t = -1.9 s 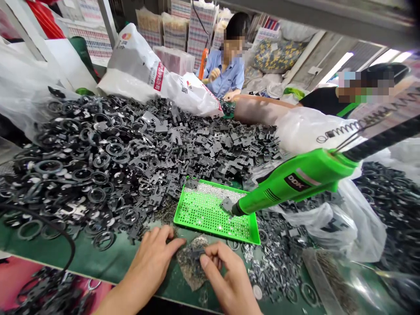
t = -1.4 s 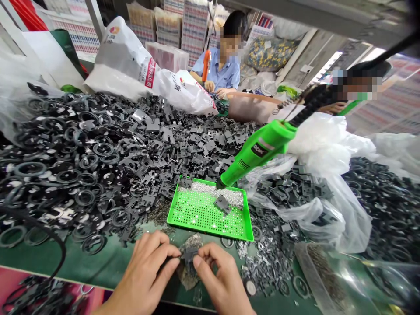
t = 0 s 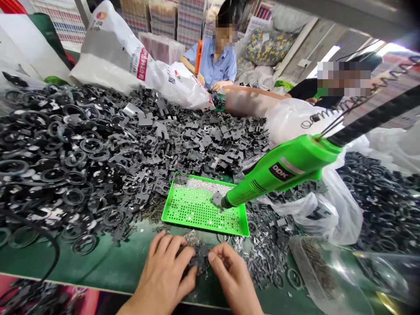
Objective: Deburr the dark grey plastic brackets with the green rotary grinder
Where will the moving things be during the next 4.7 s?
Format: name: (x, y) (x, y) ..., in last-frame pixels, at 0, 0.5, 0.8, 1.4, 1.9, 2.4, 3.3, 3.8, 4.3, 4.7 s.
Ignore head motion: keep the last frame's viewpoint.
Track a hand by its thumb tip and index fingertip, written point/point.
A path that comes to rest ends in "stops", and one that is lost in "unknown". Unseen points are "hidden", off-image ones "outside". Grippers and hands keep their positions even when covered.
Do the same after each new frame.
dark grey bracket base: (201, 259) (200, 259) (198, 259) (193, 254) (194, 261) (189, 254) hidden hidden (190, 259) (192, 259)
dark grey ring with metal hinge: hidden hidden hidden hidden hidden hidden (76, 246) (136, 269) (182, 277) (181, 272)
left hand: (190, 263)/(194, 256) (189, 259)/(193, 258) (188, 260)/(191, 258) (184, 264)/(194, 260) (182, 265)/(195, 260) (184, 271)/(195, 262) (75, 247)/(73, 235) (136, 268)/(148, 248) (187, 304)/(180, 259) (180, 265)/(186, 244)
right hand: (209, 251)/(212, 266) (205, 257)/(209, 271) (204, 259)/(209, 274) (201, 261)/(206, 273) (201, 259)/(203, 255) (203, 252)/(200, 253) unknown

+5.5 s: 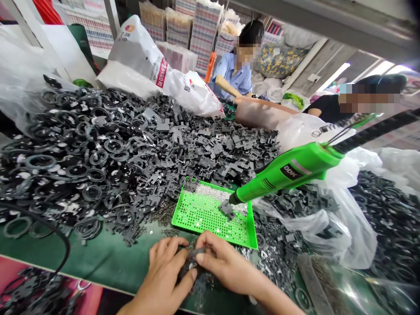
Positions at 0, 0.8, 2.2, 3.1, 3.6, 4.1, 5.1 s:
green rotary tool: (286, 172) (286, 172) (286, 172) (286, 172) (286, 172) (286, 172) (274, 193)
dark grey bracket base: (199, 270) (200, 274) (197, 279) (200, 274) (193, 277) (195, 277) (196, 271)
dark grey ring with metal hinge: (191, 259) (193, 258) (192, 259) (194, 248) (193, 247) (194, 245) (191, 241)
dark grey cover plate: (227, 210) (227, 210) (227, 210) (228, 238) (193, 274) (196, 275) (196, 270)
left hand: (191, 268)/(195, 258) (192, 269)/(196, 259) (190, 270)/(198, 258) (193, 294)/(190, 258) (196, 304)/(189, 259) (182, 276)/(190, 258) (194, 276)/(195, 262)
right hand: (197, 254)/(195, 254) (201, 255)/(202, 261) (202, 259)/(201, 263) (234, 247)/(232, 240) (210, 279)/(203, 279) (213, 276)/(204, 276) (255, 204)/(248, 183)

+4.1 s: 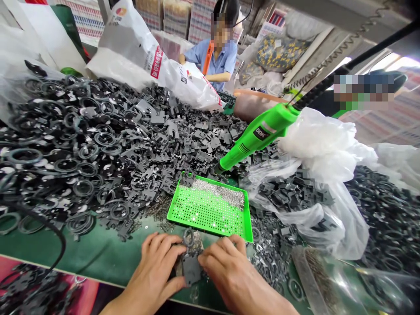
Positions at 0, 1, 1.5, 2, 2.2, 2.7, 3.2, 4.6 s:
green rotary tool: (259, 136) (271, 188) (257, 197) (255, 202) (254, 204) (299, 271) (285, 259) (275, 267)
dark grey bracket base: (191, 271) (191, 266) (189, 262) (189, 262) (189, 263) (188, 263) (188, 264) (182, 264)
dark grey ring with metal hinge: (190, 240) (187, 236) (184, 234) stops
dark grey cover plate: (192, 270) (191, 264) (188, 259) (187, 260) (187, 261) (187, 262) (187, 262) (179, 263)
left hand: (178, 270)/(186, 253) (189, 271)/(191, 256) (187, 267)/(188, 250) (187, 263)/(187, 250) (185, 264)/(186, 251) (184, 267)/(186, 250) (187, 267)/(186, 250) (190, 275)/(181, 249)
right hand: (209, 270)/(199, 270) (251, 198)/(244, 177) (244, 208)/(221, 179) unknown

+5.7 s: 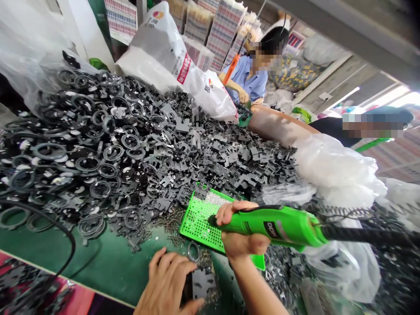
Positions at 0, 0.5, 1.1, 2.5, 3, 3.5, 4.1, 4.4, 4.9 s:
green rotary tool: (269, 226) (275, 265) outside outside outside (330, 260) (282, 162) stops
dark grey bracket base: hidden hidden hidden hidden hidden hidden (193, 276) (199, 290) (202, 288)
left hand: (204, 298)/(194, 268) (200, 299)/(197, 271) (191, 290)/(197, 273) (193, 293)/(195, 272) (190, 298)/(194, 276) (162, 254)/(177, 236) (200, 282)/(205, 265) (193, 298)/(203, 284) (164, 209)/(167, 200)

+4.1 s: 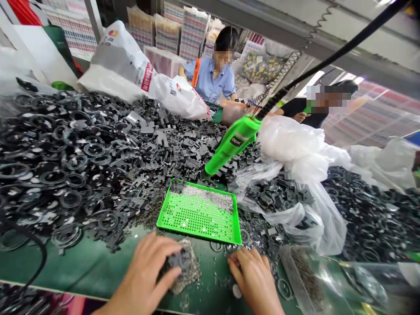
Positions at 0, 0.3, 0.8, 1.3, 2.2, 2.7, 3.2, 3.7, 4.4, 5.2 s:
dark grey bracket base: (175, 262) (183, 274) (186, 272) (183, 272) (173, 271) (173, 271) (173, 270) (173, 268) (177, 269) (183, 271)
small dark grey plastic insert: hidden hidden hidden (143, 200) (164, 228) (167, 246) (162, 256) (175, 253) (177, 251) (184, 264)
left hand: (173, 261)/(177, 245) (171, 278)/(178, 263) (137, 205)/(140, 197) (140, 205)/(149, 195) (156, 219)/(156, 224) (165, 238)/(159, 245) (160, 249)/(154, 256) (155, 235)/(157, 239) (152, 256)/(156, 261) (166, 278)/(180, 250)

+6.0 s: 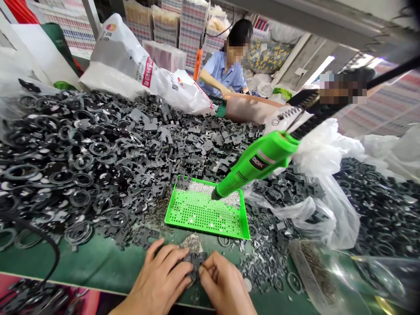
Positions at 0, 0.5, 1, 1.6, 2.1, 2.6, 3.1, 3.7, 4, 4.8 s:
dark grey bracket base: (197, 263) (194, 264) (190, 269) (182, 275) (185, 272) (188, 270) (186, 272) (196, 272) (194, 276) (197, 276)
dark grey ring with metal hinge: hidden hidden (135, 208) (171, 248) (184, 259) (185, 267) (180, 271) (192, 255) stops
left hand: (187, 271)/(191, 270) (183, 276)/(190, 270) (133, 213)/(136, 205) (172, 262)/(172, 247) (188, 280)/(182, 284) (186, 276)/(188, 253) (189, 277)/(191, 254) (185, 267)/(189, 260) (187, 267)/(190, 260) (188, 269)/(190, 260)
right hand: (202, 268)/(207, 278) (198, 265)/(207, 265) unknown

